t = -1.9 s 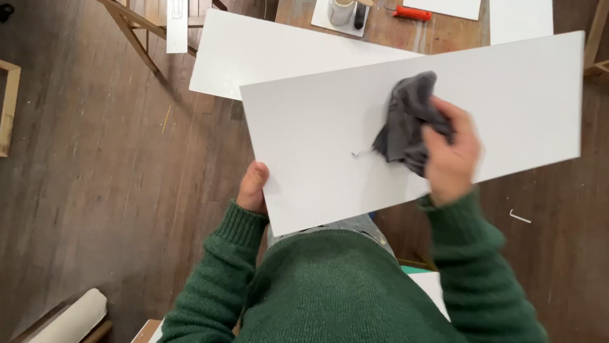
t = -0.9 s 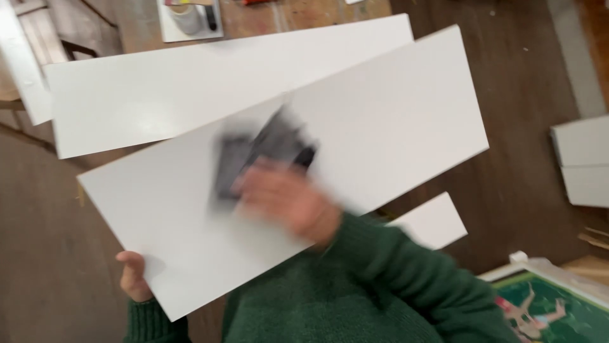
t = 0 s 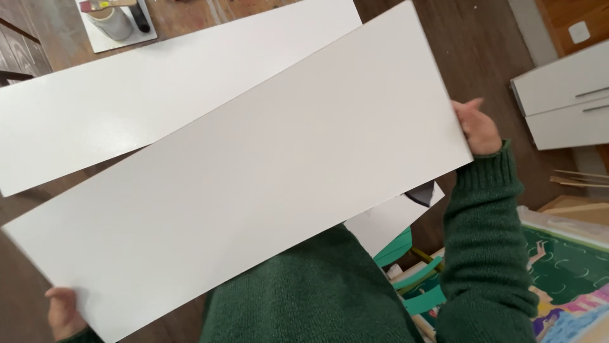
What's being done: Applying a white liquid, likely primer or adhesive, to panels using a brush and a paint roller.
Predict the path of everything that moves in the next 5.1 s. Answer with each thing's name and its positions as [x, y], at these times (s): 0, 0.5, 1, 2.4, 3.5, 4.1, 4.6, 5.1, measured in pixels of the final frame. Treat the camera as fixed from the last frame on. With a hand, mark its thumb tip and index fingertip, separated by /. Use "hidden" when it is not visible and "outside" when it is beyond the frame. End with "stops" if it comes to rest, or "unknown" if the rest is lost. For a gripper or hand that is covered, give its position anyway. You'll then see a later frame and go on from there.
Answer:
shorter white rectangular panel: [257, 176] [191, 207] [160, 224] [169, 232] [169, 233] [182, 223] [172, 229] [190, 231]
dark gray cloth: [421, 193] hidden hidden [305, 133] [338, 135] [385, 198] [405, 217] [418, 212]
left hand: [12, 292]/[29, 274] [96, 177]/[90, 149] [185, 134]/[178, 146] [187, 136]/[172, 157] [189, 139]/[172, 159] [197, 132]/[184, 144] [178, 141]/[162, 153] [201, 142]/[186, 152]
right hand: [460, 102]/[418, 101] [330, 164]/[315, 160] [325, 153]/[308, 152] [299, 148]/[308, 138] [344, 118]/[338, 132] [380, 204]/[387, 201] [407, 208]/[411, 217] [416, 216]/[421, 212]

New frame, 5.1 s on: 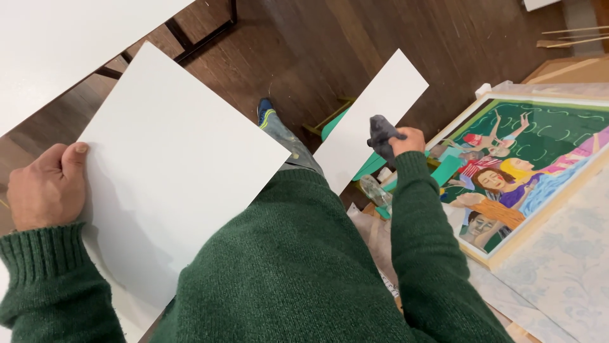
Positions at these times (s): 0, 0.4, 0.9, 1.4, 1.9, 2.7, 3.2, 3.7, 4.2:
shorter white rectangular panel: [114, 238] [113, 237] [98, 244] [100, 248] [103, 232] [146, 233] [199, 246] [198, 202] [206, 202]
dark gray cloth: [383, 137] [307, 250] stops
left hand: [79, 143]/[75, 157] [69, 143]/[67, 161] [93, 136]/[88, 161] outside outside outside [69, 334]/[80, 327] [73, 269]/[82, 265] [73, 266]/[85, 260]
right hand: [390, 140]/[396, 133] [392, 121]/[402, 113] [277, 132]/[263, 138] [297, 130]/[281, 134] [264, 93]/[263, 97] [234, 88]/[246, 83] [328, 158]/[334, 160] [325, 130]/[325, 140] [339, 132]/[337, 137]

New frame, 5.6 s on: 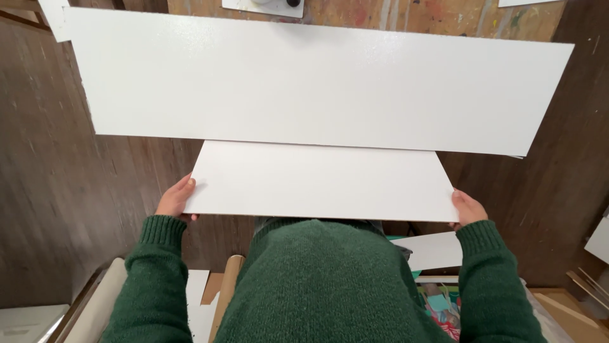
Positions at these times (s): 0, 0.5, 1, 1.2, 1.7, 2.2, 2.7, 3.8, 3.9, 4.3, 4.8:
shorter white rectangular panel: [322, 181] [324, 183] [286, 184] [244, 187] [201, 215] [219, 225] [223, 215] [230, 208] [229, 208] [229, 215] [224, 219]
long glossy white panel: [316, 84] [316, 84] [316, 84] [316, 84] [316, 84] [316, 84] [316, 84] [388, 7] [373, 1] [356, 6] [344, 12]
left hand: [193, 179]/[199, 173] [191, 175]/[200, 174] [193, 203]/[190, 188] [184, 222]/[173, 208] [175, 254]/[144, 243] [199, 257]/[171, 248] [205, 254]/[178, 243] [213, 250]/[186, 241] [214, 251]/[187, 241] [216, 257]/[187, 249] [208, 262]/[178, 253]
right hand: [457, 193]/[450, 191] [465, 193]/[456, 194] [396, 185]/[399, 174] [355, 164]/[353, 159] [363, 146]/[362, 141] [367, 138]/[360, 136] [365, 133]/[361, 129] [358, 105]/[353, 100] [353, 100]/[349, 96] [348, 96]/[343, 93] [345, 95]/[339, 92]

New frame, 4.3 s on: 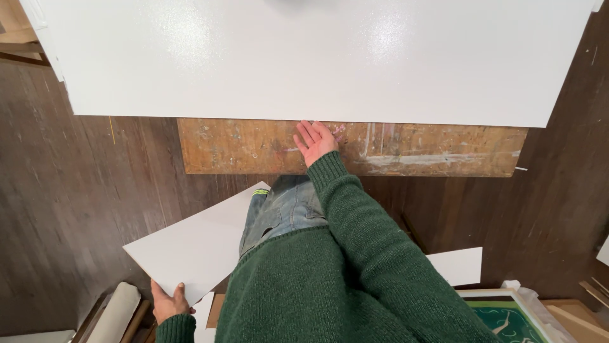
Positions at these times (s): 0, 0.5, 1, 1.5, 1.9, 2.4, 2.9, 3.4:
shorter white rectangular panel: [198, 240] [190, 246] [174, 258] [179, 255] [132, 266] [159, 214] [247, 170] [254, 148]
long glossy white panel: [314, 54] [305, 55] [300, 59] [303, 55] [247, 44] stops
left hand: [182, 286]/[152, 277] [173, 292]/[142, 283] [157, 299]/[128, 285] [157, 301]/[126, 287] [64, 320]/[56, 283] [6, 252]/[0, 232] [155, 190]/[147, 175] [183, 174]/[156, 165]
right hand: [317, 126]/[314, 121] [314, 125]/[310, 120] [334, 124]/[329, 119] [343, 121]/[340, 117] [330, 151]/[324, 149] [365, 166]/[345, 159] [403, 148]/[407, 144] [398, 122]/[404, 117]

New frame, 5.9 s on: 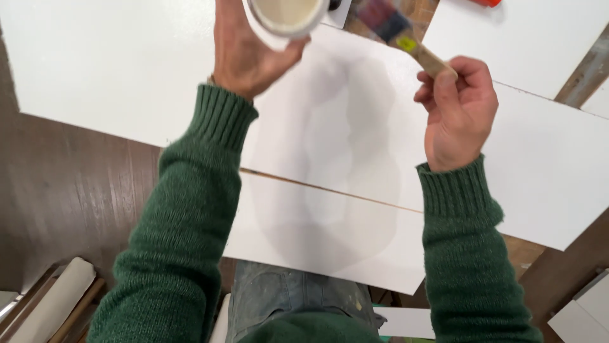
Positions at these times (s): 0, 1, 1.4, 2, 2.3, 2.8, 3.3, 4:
white jar of cream-colored liquid: hidden [292, 199] [287, 194] [271, 192] [266, 190] [264, 189] [269, 190] [249, 181]
wooden-handled paintbrush with purple bristles: [407, 43] [304, 212] [321, 187] [321, 78] [323, 101] [316, 139] [305, 184] [311, 154]
right hand: [446, 71]/[446, 68] [326, 213]/[327, 204] [355, 182]/[351, 174] [353, 82]/[347, 77] [353, 99]/[349, 97] [340, 133]/[338, 130] [339, 172]/[336, 168] [348, 150]/[341, 145]

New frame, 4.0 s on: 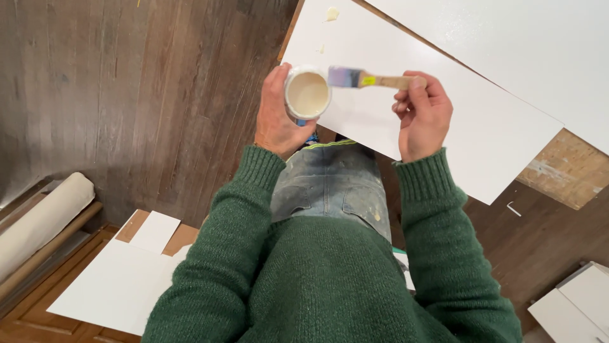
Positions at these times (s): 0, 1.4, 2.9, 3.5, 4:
white jar of cream-colored liquid: [307, 95] [273, 97] [351, 113] stops
wooden-handled paintbrush with purple bristles: [373, 81] [328, 96] [424, 67] [393, 117] [432, 112]
left hand: [315, 117]/[285, 67] [289, 115]/[248, 71] [352, 130]/[341, 81] stops
right hand: [415, 81]/[406, 76] [355, 95]/[351, 92] [454, 75]/[447, 73] [420, 118]/[414, 116] [466, 119]/[462, 113]

